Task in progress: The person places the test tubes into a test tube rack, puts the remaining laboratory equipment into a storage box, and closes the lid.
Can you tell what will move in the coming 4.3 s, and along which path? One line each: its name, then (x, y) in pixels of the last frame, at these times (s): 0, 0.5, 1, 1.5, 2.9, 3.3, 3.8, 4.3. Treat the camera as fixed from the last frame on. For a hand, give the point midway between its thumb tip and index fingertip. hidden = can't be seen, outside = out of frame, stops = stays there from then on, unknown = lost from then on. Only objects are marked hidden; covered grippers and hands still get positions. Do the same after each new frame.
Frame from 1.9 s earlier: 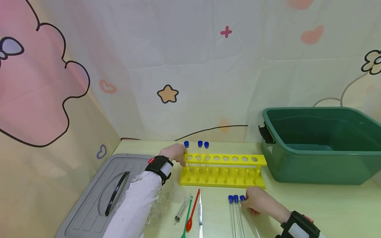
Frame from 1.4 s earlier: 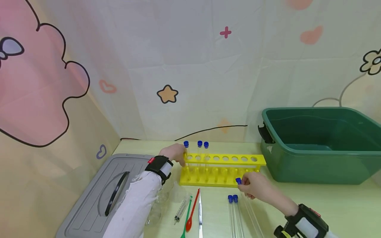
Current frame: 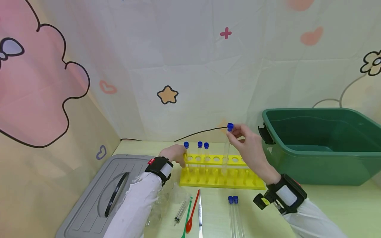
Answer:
clear test tube with blue cap: (227, 151) (223, 143) (220, 144) (218, 150) (218, 160) stops
right hand: (229, 132) (226, 129) (222, 130) (219, 134) (218, 145) (219, 146) (219, 149) (229, 147)

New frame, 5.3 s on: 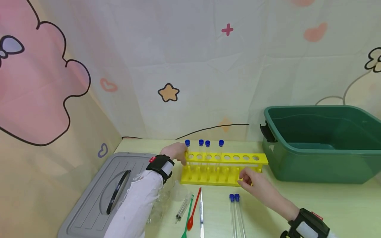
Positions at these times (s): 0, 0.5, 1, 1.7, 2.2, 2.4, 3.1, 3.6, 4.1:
clear test tube with blue cap: (240, 219) (240, 219) (242, 219) (254, 217) (251, 204) (251, 193) (237, 145) (233, 141) (231, 146)
right hand: (238, 177) (239, 193) (238, 196) (243, 194) (241, 175) (243, 164) (241, 131) (236, 127) (234, 131)

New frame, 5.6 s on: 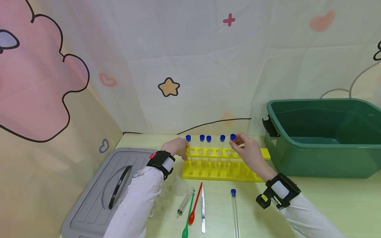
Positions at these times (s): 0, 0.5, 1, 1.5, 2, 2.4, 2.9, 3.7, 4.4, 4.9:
clear test tube with blue cap: (236, 216) (236, 216) (236, 216) (236, 216) (235, 216) (235, 216) (236, 219) (240, 208) (242, 171) (244, 141)
right hand: (231, 140) (233, 145) (232, 157) (234, 187) (234, 197) (234, 198) (232, 200) (232, 185) (240, 155) (245, 131)

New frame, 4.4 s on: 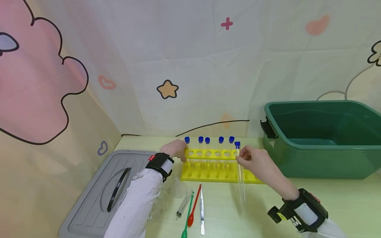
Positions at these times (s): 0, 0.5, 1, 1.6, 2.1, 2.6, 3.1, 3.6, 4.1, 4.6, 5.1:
clear test tube with blue cap: (240, 173) (242, 142) (242, 138) (238, 150) (238, 154) stops
left hand: (190, 154) (190, 154) (190, 154) (189, 155) (189, 154) (190, 154) (189, 154) (189, 155) (190, 154) (189, 155) (181, 153)
right hand: (238, 156) (243, 133) (244, 129) (239, 139) (239, 144) (238, 145) (238, 147) (240, 147) (244, 152) stops

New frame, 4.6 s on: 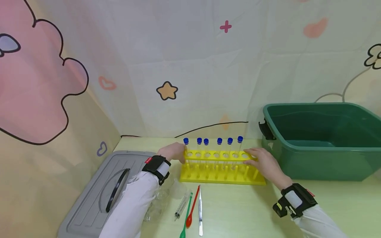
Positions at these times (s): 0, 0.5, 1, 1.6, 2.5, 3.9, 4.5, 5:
clear test tube with blue cap: (218, 159) (218, 159) (213, 157) (209, 156) (203, 151) (184, 142) (183, 140) (179, 139)
clear test tube with blue cap: (227, 159) (227, 159) (223, 158) (217, 158) (212, 153) (190, 144) (191, 142) (186, 141)
clear test tube with blue cap: (238, 157) (238, 157) (233, 158) (228, 158) (221, 156) (200, 146) (198, 145) (194, 143)
yellow test tube rack: (223, 167) (223, 167) (219, 166) (215, 165) (209, 162) (192, 152) (190, 150) (186, 149)
left hand: (188, 156) (180, 154) (205, 161) (219, 161) (212, 154) (203, 147) (200, 149) (196, 147)
right hand: (244, 155) (244, 154) (239, 155) (236, 156) (238, 157) (222, 146) (250, 142) (288, 142)

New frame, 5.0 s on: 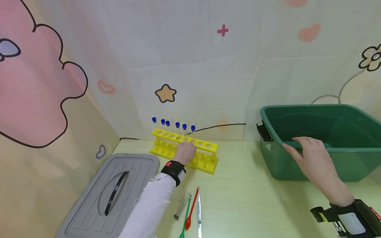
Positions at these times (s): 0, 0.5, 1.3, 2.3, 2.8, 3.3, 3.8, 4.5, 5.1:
clear test tube with blue cap: (177, 141) (171, 140) (160, 139) (150, 138) (148, 137) stops
clear test tube with blue cap: (185, 143) (178, 142) (166, 140) (156, 139) (153, 139) stops
clear test tube with blue cap: (192, 145) (186, 144) (174, 142) (164, 141) (161, 140) stops
yellow test tube rack: (185, 151) (178, 150) (168, 148) (158, 146) (155, 146) (153, 145) stops
green plastic storage box: (323, 143) (323, 142) (324, 143) (324, 142) (322, 145) (315, 150) (304, 156) (291, 162) (282, 164)
left hand: (195, 149) (189, 147) (180, 145) (170, 144) (167, 144) (166, 143) (165, 142) (165, 142) (188, 131)
right hand: (285, 143) (287, 148) (288, 149) (288, 149) (282, 154) (272, 161) (257, 169) (235, 175) (224, 179)

